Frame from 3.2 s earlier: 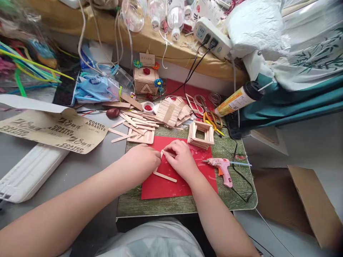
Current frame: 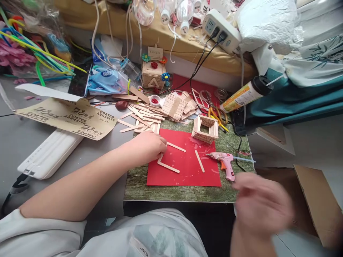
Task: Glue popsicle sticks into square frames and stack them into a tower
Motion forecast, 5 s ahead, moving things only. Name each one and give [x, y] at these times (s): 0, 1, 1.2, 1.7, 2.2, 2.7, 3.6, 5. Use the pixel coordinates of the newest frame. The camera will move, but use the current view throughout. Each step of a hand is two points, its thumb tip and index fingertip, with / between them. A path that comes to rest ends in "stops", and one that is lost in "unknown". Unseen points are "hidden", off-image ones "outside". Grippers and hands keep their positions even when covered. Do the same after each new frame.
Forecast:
popsicle stick frame: [173, 157] [173, 157] [173, 157] [178, 151] [175, 152] stops
single wooden popsicle stick: [199, 161] [199, 161] [199, 161] [197, 159] [192, 156] [188, 155] stops
left hand: [158, 152]/[159, 157] [161, 154]/[158, 159] [165, 151]/[162, 155] [185, 161]/[191, 142] [183, 168]/[190, 144] [182, 164]/[190, 144] [185, 161]/[192, 146] [184, 161]/[193, 145]
right hand: [229, 181]/[219, 172] [165, 165]/[161, 162] [181, 169]/[176, 163] [197, 174]/[194, 162] [192, 165]/[190, 155] [189, 163]/[187, 152] [191, 164]/[185, 159] [189, 165]/[185, 159]

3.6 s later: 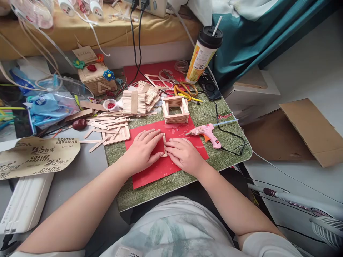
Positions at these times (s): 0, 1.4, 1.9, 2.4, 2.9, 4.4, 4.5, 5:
pink hot glue gun: [206, 132] [206, 132] [206, 132] [206, 132] [206, 132] [193, 133] [191, 131] [186, 134]
left hand: [162, 153]/[165, 135] [163, 153]/[165, 134] [163, 153]/[164, 134] [163, 154]/[165, 133] [164, 154]/[164, 133] [163, 157]/[162, 134] [163, 155]/[161, 133] [162, 158]/[168, 150]
right hand: [170, 153]/[162, 151] [168, 155]/[163, 150] [168, 155]/[163, 150] [168, 155]/[164, 151] [181, 152]/[175, 145] [188, 141]/[186, 135] [184, 141]/[182, 135] [178, 141]/[174, 133]

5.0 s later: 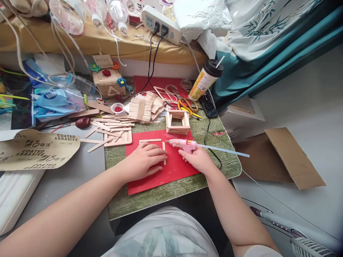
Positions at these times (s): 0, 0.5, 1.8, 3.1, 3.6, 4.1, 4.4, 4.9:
pink hot glue gun: [185, 145] [184, 146] [183, 148] [188, 167] [188, 166] [188, 166] [188, 165] [204, 144]
right hand: [179, 151]/[175, 143] [177, 151]/[176, 144] [177, 151]/[174, 146] [181, 170]/[179, 167] [180, 169]/[175, 165] [181, 170]/[176, 164] [181, 169]/[175, 165] [199, 150]/[202, 151]

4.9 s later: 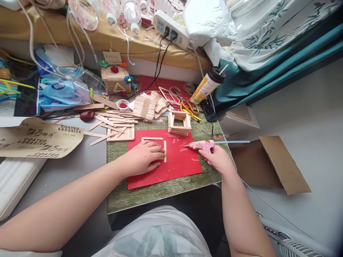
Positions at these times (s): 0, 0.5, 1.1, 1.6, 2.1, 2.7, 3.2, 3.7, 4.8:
left hand: [160, 162]/[166, 158] [159, 161]/[158, 156] [160, 158]/[159, 159] [162, 159]/[160, 160] [162, 159]/[161, 160] [161, 159]/[159, 161] [161, 160]/[159, 161] [161, 159]/[159, 161] [162, 155]/[168, 141]
right hand: [199, 151]/[201, 152] [191, 154]/[187, 150] [172, 157]/[163, 153] [172, 157]/[164, 153] [172, 157]/[164, 154] [172, 160]/[166, 160] [173, 160]/[166, 158] [171, 162]/[166, 163] [172, 162]/[166, 163]

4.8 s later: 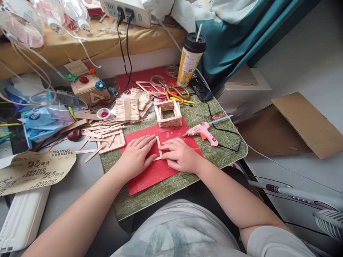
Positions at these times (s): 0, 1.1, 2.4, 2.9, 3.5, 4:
popsicle stick frame: [150, 149] [149, 150] [148, 150] [152, 159] [149, 153] [157, 160]
single wooden popsicle stick: [159, 147] [159, 148] [158, 149] [162, 161] [160, 153] [166, 163]
left hand: [155, 155]/[159, 138] [156, 155]/[159, 138] [156, 161]/[154, 138] [157, 173]/[160, 148] [156, 165]/[156, 142] [157, 171]/[165, 153]
right hand: [167, 159]/[162, 161] [166, 160]/[162, 162] [171, 154]/[162, 149] [171, 149]/[166, 137] [170, 162]/[165, 163] [171, 157]/[167, 156]

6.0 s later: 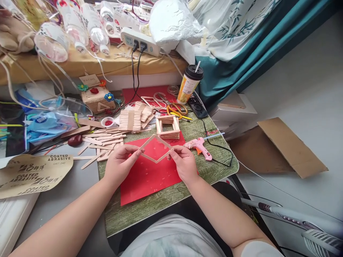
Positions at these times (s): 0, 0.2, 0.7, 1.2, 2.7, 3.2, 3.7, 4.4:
popsicle stick frame: [155, 148] [160, 149] [161, 152] [162, 157] [158, 157] [155, 160] [156, 165] [150, 170]
left hand: [140, 152]/[138, 151] [146, 155]/[145, 155] [150, 159]/[149, 159] [151, 162]/[152, 162] [145, 159]/[145, 154] [144, 160]/[144, 159] [145, 160]/[143, 161] [149, 162]/[151, 155]
right hand: [170, 152]/[171, 149] [175, 150]/[175, 150] [175, 151]/[176, 149] [173, 156]/[177, 154] [171, 157]/[174, 154] [167, 160]/[170, 158] [166, 161]/[169, 155] [158, 170]/[157, 157]

